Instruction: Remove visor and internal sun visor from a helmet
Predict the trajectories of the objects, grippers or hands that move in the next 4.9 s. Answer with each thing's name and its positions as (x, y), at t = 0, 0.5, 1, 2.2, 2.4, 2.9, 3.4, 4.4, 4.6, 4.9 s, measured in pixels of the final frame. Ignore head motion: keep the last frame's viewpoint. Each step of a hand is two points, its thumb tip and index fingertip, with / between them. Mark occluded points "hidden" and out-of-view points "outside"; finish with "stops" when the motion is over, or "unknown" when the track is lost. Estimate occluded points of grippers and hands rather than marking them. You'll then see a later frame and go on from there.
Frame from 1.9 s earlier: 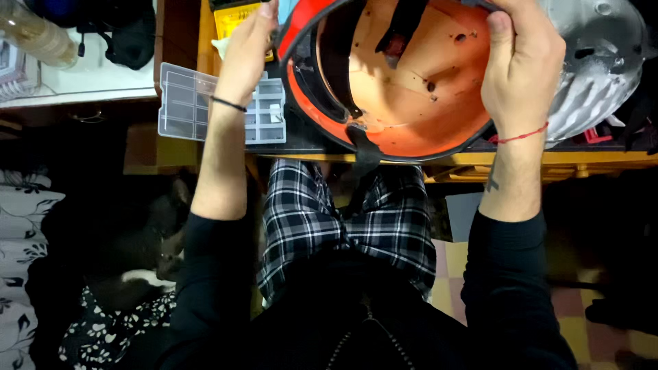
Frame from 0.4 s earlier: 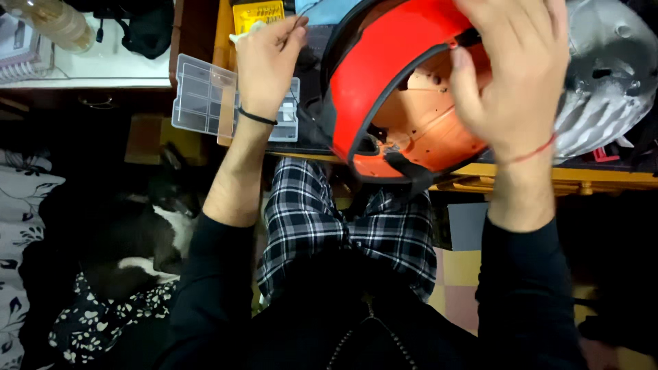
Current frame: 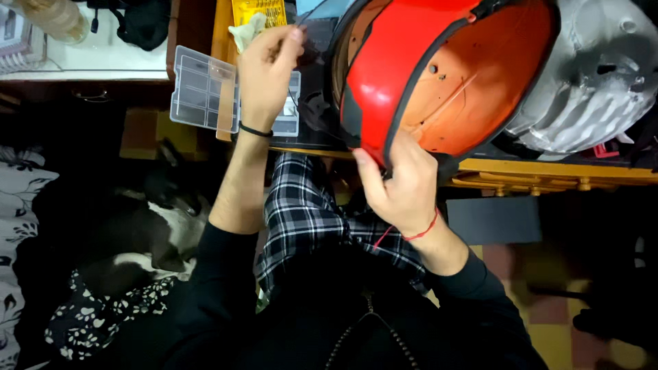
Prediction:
red motorcycle helmet: (437, 77) (444, 87) (447, 94) (442, 89) (432, 73) (433, 69) (432, 67) (424, 51) stops
clear helmet visor: (314, 67) (322, 68) (347, 64) (389, 41) (369, 15) (374, 13) (392, 11) (378, 15) (373, 14) (376, 19)
left hand: (297, 34)/(304, 32) (283, 45)/(333, 23) (327, 71)/(349, 17) (362, 131)/(341, 51) (377, 145)/(367, 61) (324, 107)/(368, 62) (337, 98)/(360, 79) (360, 81)/(354, 69) (341, 80)/(347, 77) (350, 94)/(349, 86)
right hand: (362, 149)/(370, 145) (394, 185)/(396, 182) (362, 180)/(363, 156) (331, 183)/(340, 175) (330, 171)/(341, 153) (461, 138)/(473, 129) (512, 136)/(551, 73) (492, 106)/(528, 74) (487, 115)/(524, 78) (485, 134)/(472, 89)

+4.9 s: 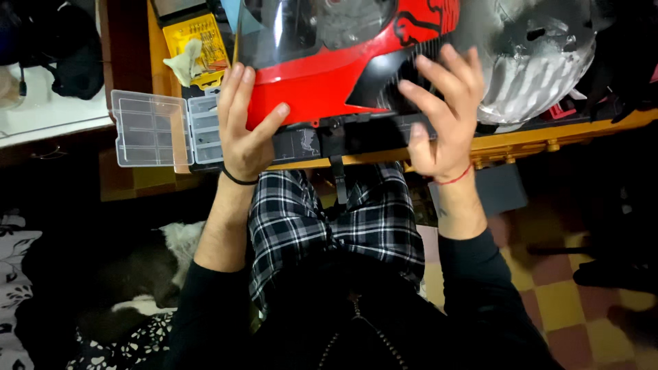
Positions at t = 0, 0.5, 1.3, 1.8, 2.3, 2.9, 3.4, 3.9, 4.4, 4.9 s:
red motorcycle helmet: (347, 51) (342, 55) (346, 63) (340, 63) (342, 63) (349, 73) (352, 79) stops
clear helmet visor: (293, 31) (295, 36) (303, 42) (298, 46) (290, 80) (288, 108) (303, 123) (319, 130) stops
left hand: (289, 107)/(280, 103) (287, 122)/(293, 112) (320, 80)/outside (313, 93)/(270, 13) (304, 130)/(267, 47) (304, 160)/(270, 82) (322, 173)/(302, 87) (365, 189)/(348, 89) (371, 181)/(348, 89) (366, 179)/(350, 98)
right hand: (417, 128)/(399, 85) (384, 52)/(370, 42) (363, 54)/(359, 48) (387, 38)/(382, 44) (408, 47)/(398, 54) (427, 68)/(421, 67) (410, 52)/(412, 55) (413, 62)/(417, 65) (406, 70)/(409, 79) (396, 69)/(398, 85)

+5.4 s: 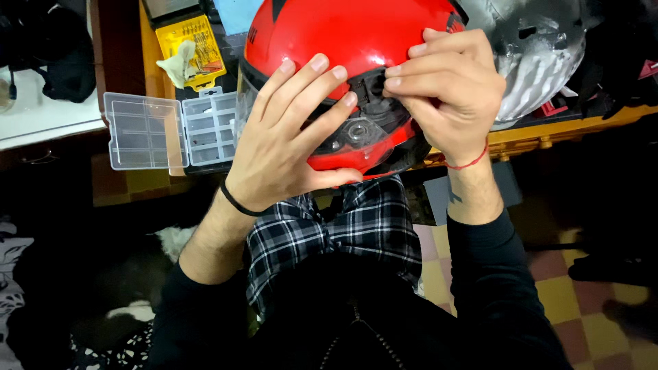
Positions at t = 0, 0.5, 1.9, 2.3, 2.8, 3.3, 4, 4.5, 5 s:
left hand: (371, 181)/(356, 98) (374, 184)/(362, 103) (375, 178)/(353, 91) (367, 175)/(351, 90) (363, 176)/(353, 103) (365, 161)/(352, 85) (364, 149)/(347, 77) (366, 145)/(340, 78) (367, 154)/(332, 93)
right hand: (389, 74)/(389, 84) (385, 84)/(383, 89) (398, 86)/(391, 52) (372, 100)/(399, 24) (379, 95)/(403, 45) (362, 78)/(400, 33) (372, 88)/(363, 80) (362, 70)/(368, 79) (362, 55)/(366, 74)

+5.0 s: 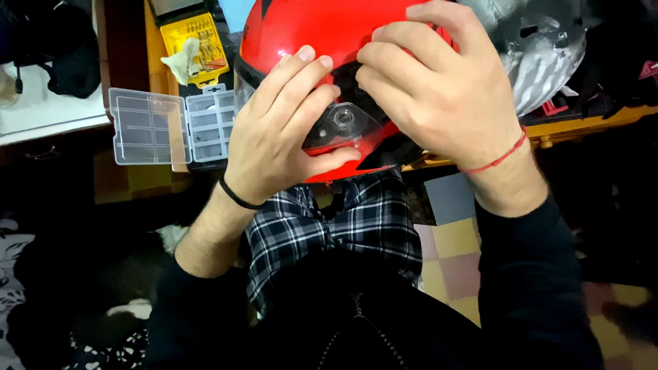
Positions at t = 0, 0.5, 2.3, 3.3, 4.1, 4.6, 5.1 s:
red motorcycle helmet: (350, 75) (346, 75) hidden (327, 47) (379, 56) (405, 83) (422, 100)
clear helmet visor: (317, 128) (314, 126) hidden (295, 36) (371, 70) (402, 101) (422, 122)
right hand: (365, 51)/(370, 71) (357, 62)/(368, 68) (358, 52)/(373, 33) (395, 51)/(395, 34) (458, 70)/(460, 73) unknown

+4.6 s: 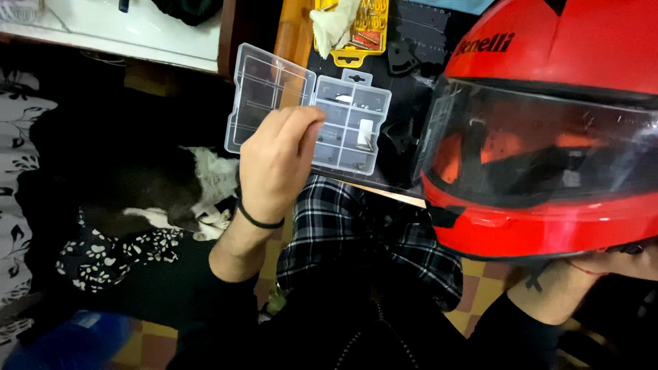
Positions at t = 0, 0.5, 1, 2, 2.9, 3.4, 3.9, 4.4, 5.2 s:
red motorcycle helmet: (555, 118) (543, 132) (564, 117) (608, 139) (608, 138) (617, 123) (607, 122) (595, 149) (577, 158)
clear helmet visor: (536, 137) (528, 155) (534, 134) (562, 105) (562, 112) (576, 89) (554, 68) (523, 95) (477, 136)
left hand: (319, 120)/(325, 115) (327, 119)/(327, 124) (316, 103)/(326, 91) (509, 172)/(544, 52) (481, 186)/(517, 67) (444, 226)/(431, 84) (481, 166)/(478, 91) (467, 164)/(515, 94) (440, 153)/(457, 65)

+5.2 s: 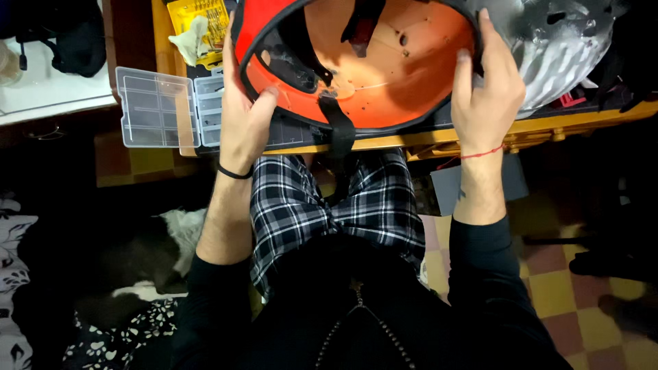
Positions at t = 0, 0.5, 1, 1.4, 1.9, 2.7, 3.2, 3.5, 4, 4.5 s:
red motorcycle helmet: (358, 51) (362, 50) (363, 45) (362, 46) (366, 46) (359, 42) (357, 36) (356, 43) (351, 43) (321, 18)
clear helmet visor: (283, 64) (276, 52) (277, 54) (276, 56) (279, 55) (269, 44) (264, 39) (266, 46) (267, 42) (249, 5)
dark tinted sun visor: (300, 41) (297, 37) (297, 34) (289, 37) (293, 37) (344, 59) (358, 71) (343, 91) (345, 94) (394, 130)
left hand: (272, 89)/(238, 21) (280, 78)/(217, 16) (272, 75)/(222, 21) (273, 97)/(221, 32) (273, 95)/(232, 25) (271, 79)/(228, 9) (268, 90)/(226, 16) (271, 96)/(226, 24) (269, 99)/(226, 25) (242, 87)/(197, 42)
right hand: (471, 51)/(485, 18) (476, 30)/(485, 3) (387, 75)/(390, 78) (337, 93)/(348, 95) (344, 90)/(351, 86) (367, 95)/(355, 92) (424, 93)/(417, 94) (402, 131)/(396, 130) (397, 129)/(393, 105) (488, 155)/(478, 157)

